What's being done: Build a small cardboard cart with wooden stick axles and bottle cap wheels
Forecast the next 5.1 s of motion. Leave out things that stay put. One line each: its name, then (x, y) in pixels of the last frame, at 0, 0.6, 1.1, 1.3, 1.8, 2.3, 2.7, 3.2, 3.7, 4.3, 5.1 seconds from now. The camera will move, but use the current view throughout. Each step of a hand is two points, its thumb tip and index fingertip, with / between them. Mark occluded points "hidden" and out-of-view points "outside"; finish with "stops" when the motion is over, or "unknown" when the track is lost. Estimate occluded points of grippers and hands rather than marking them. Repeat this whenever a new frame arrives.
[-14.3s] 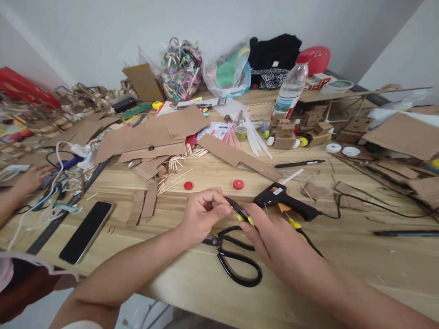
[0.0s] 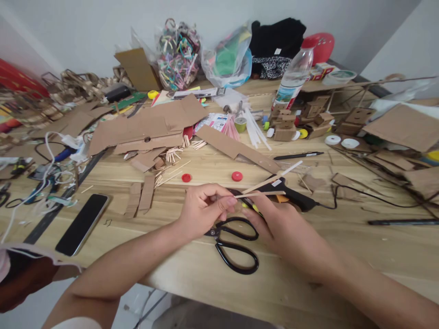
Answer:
thin wooden stick: (255, 189) (252, 186) (249, 182) (252, 180) (263, 218) (313, 272) (314, 273) hidden hidden (308, 271) (280, 209)
black and yellow-green utility knife: (254, 209) (260, 225) (265, 231) (262, 219) (296, 228) (311, 276) hidden hidden hidden hidden (366, 259)
left hand: (247, 195)/(231, 209) (249, 200)/(228, 212) (249, 197)/(231, 209) (248, 194)/(232, 208) (243, 204)/(241, 211) (314, 261)/(300, 255) (313, 257)/(300, 260) (325, 263)/(300, 264) (315, 256)/(293, 262) (314, 248)/(297, 254) (283, 198)/(260, 198)
right hand: (244, 207)/(241, 211) (235, 211)/(239, 221) (236, 207)/(236, 216) (239, 207)/(241, 214) (292, 239)/(287, 240) (364, 322)/(314, 290) (355, 319)/(313, 280) (365, 321)/(319, 288) (350, 306)/(310, 275) (347, 307)/(313, 279) (334, 248)/(335, 251)

